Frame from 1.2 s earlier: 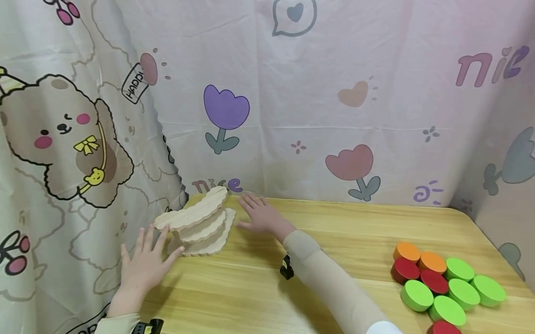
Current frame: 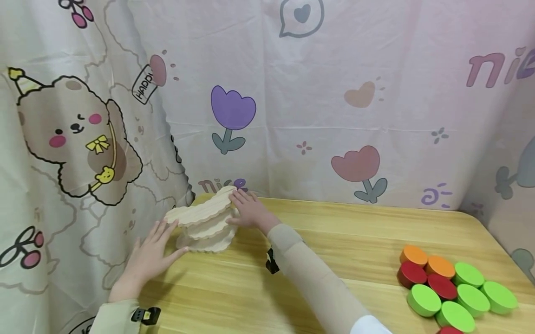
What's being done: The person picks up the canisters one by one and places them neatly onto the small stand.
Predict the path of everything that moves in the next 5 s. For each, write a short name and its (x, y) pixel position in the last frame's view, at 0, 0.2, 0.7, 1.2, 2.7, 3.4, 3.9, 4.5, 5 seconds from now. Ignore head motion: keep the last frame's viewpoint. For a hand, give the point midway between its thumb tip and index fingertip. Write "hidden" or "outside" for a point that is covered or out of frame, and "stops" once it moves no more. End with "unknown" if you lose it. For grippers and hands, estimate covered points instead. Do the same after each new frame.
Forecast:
three-tier wooden stand: (206, 222) (207, 221) (218, 220) (235, 220) (306, 221) (318, 222) stops
left hand: (174, 234) (176, 233) (186, 230) (202, 227) (276, 220) (289, 212) (287, 198) stops

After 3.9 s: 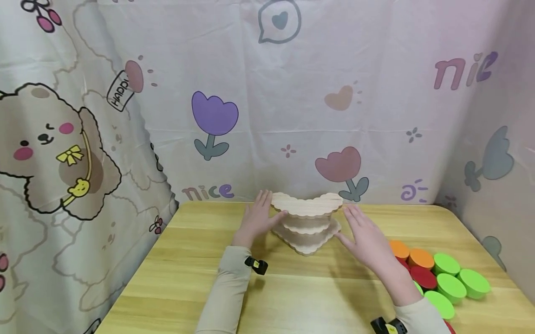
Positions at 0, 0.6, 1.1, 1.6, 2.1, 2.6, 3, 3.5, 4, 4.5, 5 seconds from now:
red round canister: (450, 329) (450, 329) (450, 329) (450, 329) (436, 325) (436, 325) (435, 325) (419, 315) (390, 288) (360, 264) (336, 247)
right hand: (338, 223) (374, 261) (405, 308) (420, 324) (427, 330) (424, 331) (423, 333) (399, 321) (374, 297) (344, 270) (319, 252)

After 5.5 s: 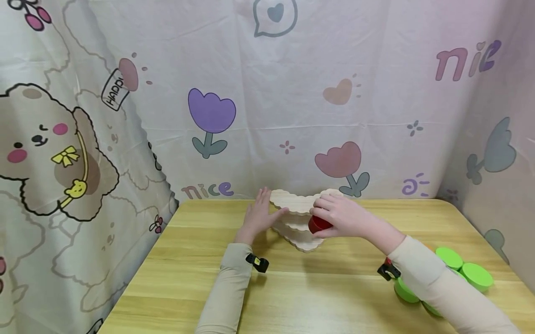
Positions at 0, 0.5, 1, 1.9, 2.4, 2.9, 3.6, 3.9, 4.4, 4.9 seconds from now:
red round canister: (320, 225) (309, 207) (297, 197) (280, 191) stops
right hand: (308, 228) (298, 208) (285, 198) (268, 193) (267, 190) (266, 187) (284, 197) (303, 204) (340, 214) (371, 239)

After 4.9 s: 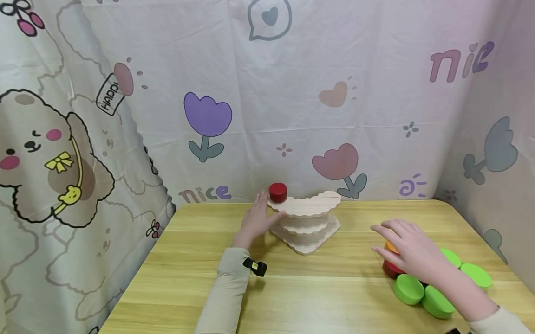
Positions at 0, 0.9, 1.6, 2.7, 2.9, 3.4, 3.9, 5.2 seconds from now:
green round canister: (437, 302) (437, 302) (438, 301) (421, 282) (411, 274) (387, 256) (353, 245) (305, 204)
right hand: (368, 241) (421, 292) (431, 304) (413, 285) (404, 276) (381, 257) (348, 246) (299, 206)

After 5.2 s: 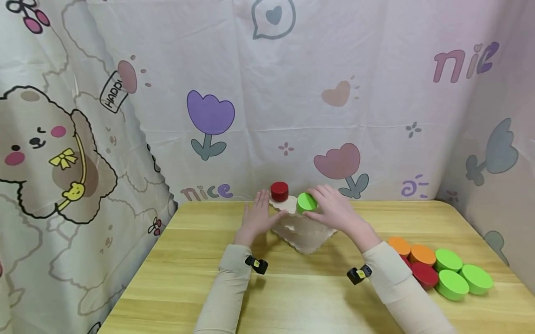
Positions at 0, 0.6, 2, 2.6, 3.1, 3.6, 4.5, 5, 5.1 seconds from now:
green round canister: (307, 203) (301, 195) (296, 195) stops
right hand: (300, 205) (294, 196) (299, 195) (319, 211) (342, 231) (371, 256) (393, 289) stops

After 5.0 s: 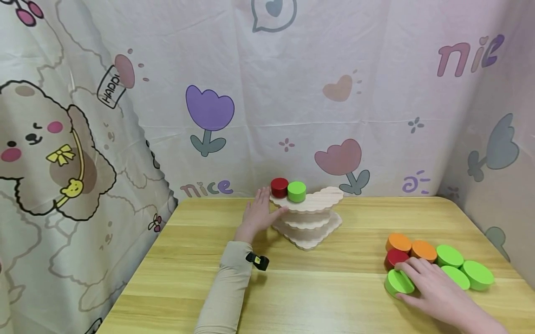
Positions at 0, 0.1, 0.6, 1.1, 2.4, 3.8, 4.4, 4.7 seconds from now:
green round canister: (400, 283) (399, 283) (394, 282) (384, 271) (352, 222) (317, 193) stops
right hand: (392, 286) (392, 285) (387, 284) (377, 273) (347, 223) (313, 192) stops

